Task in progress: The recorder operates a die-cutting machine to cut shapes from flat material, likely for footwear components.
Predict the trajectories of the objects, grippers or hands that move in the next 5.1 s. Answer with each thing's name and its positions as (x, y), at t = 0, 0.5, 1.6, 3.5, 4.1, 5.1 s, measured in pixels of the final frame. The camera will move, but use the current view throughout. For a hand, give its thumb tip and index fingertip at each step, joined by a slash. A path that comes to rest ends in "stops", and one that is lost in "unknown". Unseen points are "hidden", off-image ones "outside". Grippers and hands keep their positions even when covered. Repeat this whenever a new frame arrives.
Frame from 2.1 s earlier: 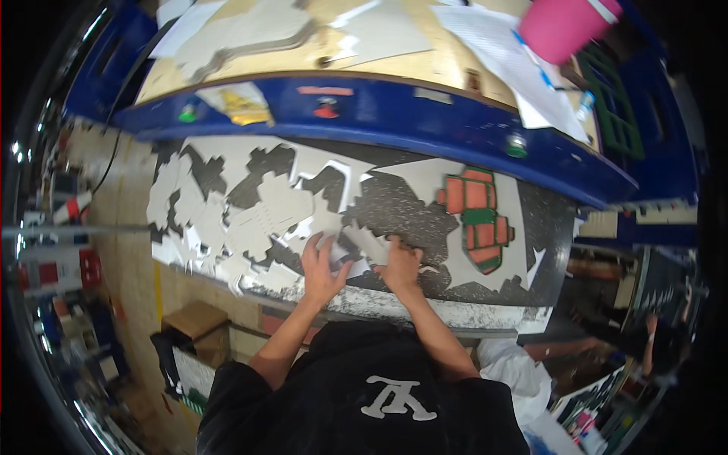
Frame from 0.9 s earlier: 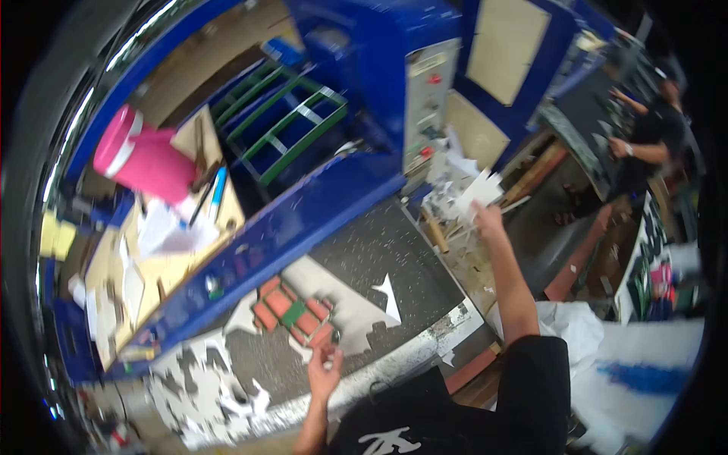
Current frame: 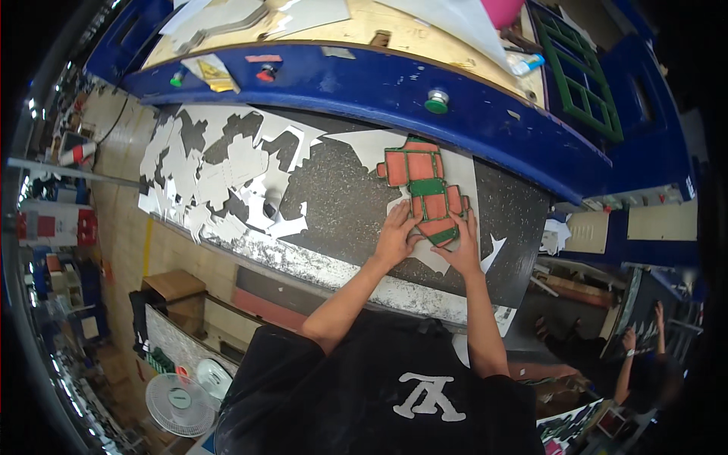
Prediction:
left hand: (421, 237)/(420, 209) (417, 256)/(405, 210) (421, 245)/(405, 202) (402, 248)/(388, 202) (415, 244)/(396, 206) (410, 240)/(394, 204)
right hand: (432, 251)/(450, 210) (420, 252)/(445, 224) (428, 241)/(453, 216) (409, 247)/(438, 216) (421, 243)/(444, 225) (435, 236)/(460, 218)

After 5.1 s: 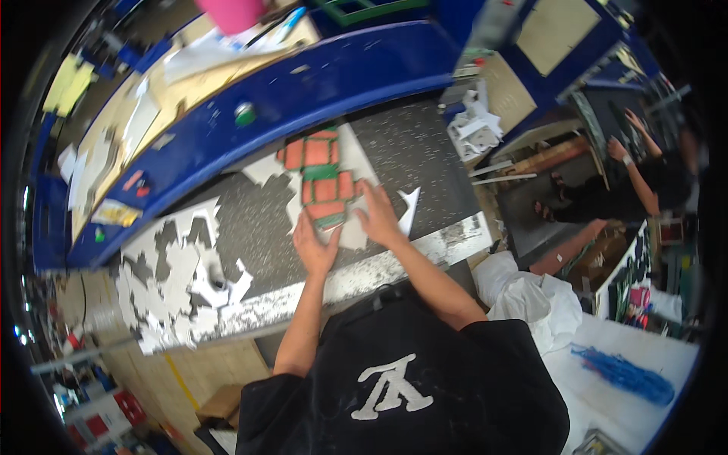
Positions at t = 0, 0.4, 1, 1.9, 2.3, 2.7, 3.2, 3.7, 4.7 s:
green cutting die with orange foam pads: (320, 173) (316, 171) (319, 170) (319, 170) (319, 171) (320, 170) (319, 169) (319, 171) (335, 168)
left hand: (339, 229)/(303, 210) (332, 227)/(298, 208) (335, 227)/(300, 207) (336, 228)/(301, 208) (335, 230)/(301, 209) (338, 226)/(304, 207) (336, 227)/(302, 207) (337, 230)/(302, 206) (353, 223)/(316, 199)
right hand: (357, 210)/(364, 179) (352, 207)/(356, 179) (352, 206)/(359, 178) (353, 207)/(362, 178) (350, 214)/(361, 180) (346, 220)/(361, 178) (342, 228)/(362, 178) (342, 226)/(364, 178) (357, 224)/(374, 178)

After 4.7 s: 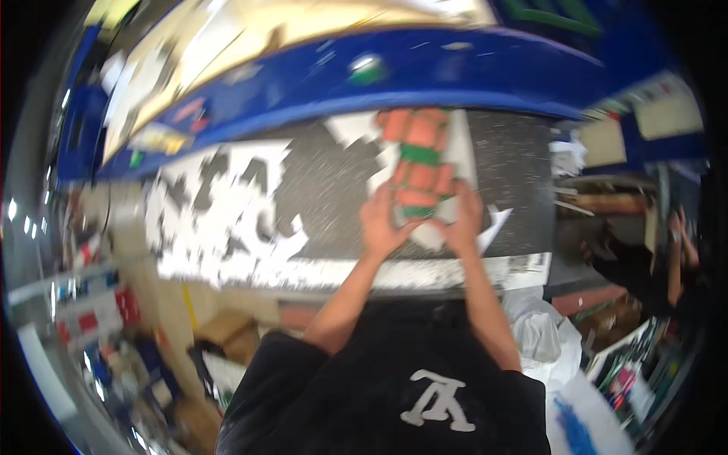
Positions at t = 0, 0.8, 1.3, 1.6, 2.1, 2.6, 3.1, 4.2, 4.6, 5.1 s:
green cutting die with orange foam pads: (419, 156) (409, 148) (402, 146) (404, 147) (411, 148) (422, 155) (426, 162) (410, 162) stops
left hand: (422, 220)/(391, 183) (424, 212)/(381, 180) (417, 211)/(374, 177) (421, 213)/(380, 173) (427, 213)/(385, 174) (424, 223)/(388, 183) (414, 232)/(388, 192) (413, 229)/(379, 189) stops
right hand: (424, 221)/(456, 179) (429, 207)/(456, 162) (424, 206)/(442, 168) (427, 205)/(439, 175) (437, 204)/(447, 176) (444, 219)/(456, 193) (442, 227)/(455, 203) (423, 225)/(438, 199) stops

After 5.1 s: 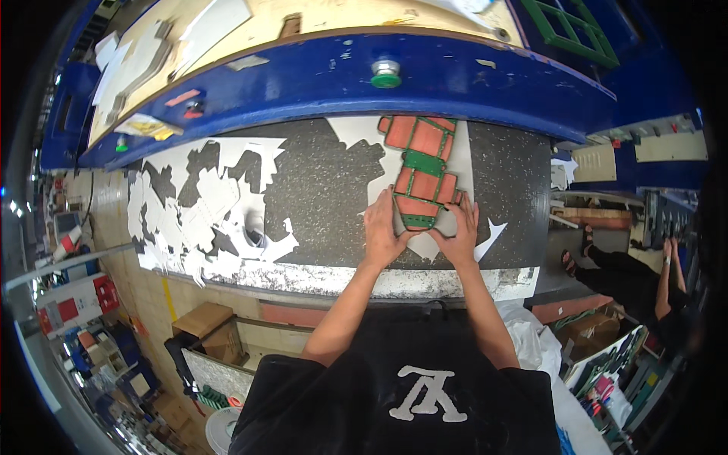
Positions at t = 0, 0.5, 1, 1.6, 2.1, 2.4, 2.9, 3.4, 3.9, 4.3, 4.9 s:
green cutting die with orange foam pads: (423, 164) (422, 164) (423, 167) (436, 168) (432, 174) (425, 173) (423, 170) (435, 171) (436, 170) (429, 177) (428, 258)
large grey board sheet with cut edges: (415, 172) (419, 169) (417, 171) (405, 162) (409, 169) (417, 166) (423, 167) (405, 173) (408, 170) (421, 175) (430, 210)
sliding press table with dark cutting mat: (330, 205) (330, 205) (330, 205) (330, 205) (330, 205) (330, 205) (330, 205) (330, 205) (330, 205) (330, 205) (330, 237)
left hand: (420, 231)/(389, 187) (420, 229)/(389, 186) (418, 231)/(388, 188) (401, 227)/(375, 185) (416, 233)/(389, 192) (421, 232)/(391, 189) (421, 233)/(393, 191) (408, 236)/(383, 194) (412, 231)/(387, 190) (418, 238)/(392, 191) (385, 214)/(321, 174)
right hand: (428, 228)/(446, 203) (429, 227)/(448, 203) (427, 229)/(446, 204) (419, 226)/(439, 198) (426, 231)/(448, 204) (429, 228)/(449, 204) (433, 228)/(453, 203) (423, 231)/(445, 206) (426, 228)/(447, 201) (435, 240)/(461, 208) (418, 313)/(418, 298)

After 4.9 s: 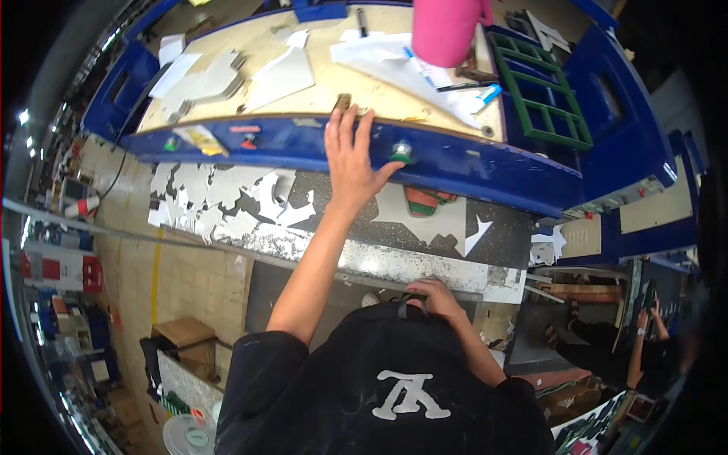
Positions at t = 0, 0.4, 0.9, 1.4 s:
sliding press table with dark cutting mat: (341, 225) (339, 234) (320, 230) (320, 221)
left hand: (400, 166)/(370, 116) (395, 207)/(361, 163) (390, 261)/(369, 230) (385, 269)/(379, 255)
right hand: (408, 304)/(409, 290) (411, 295)/(413, 280) (419, 295)/(431, 267) (419, 290)/(431, 265)

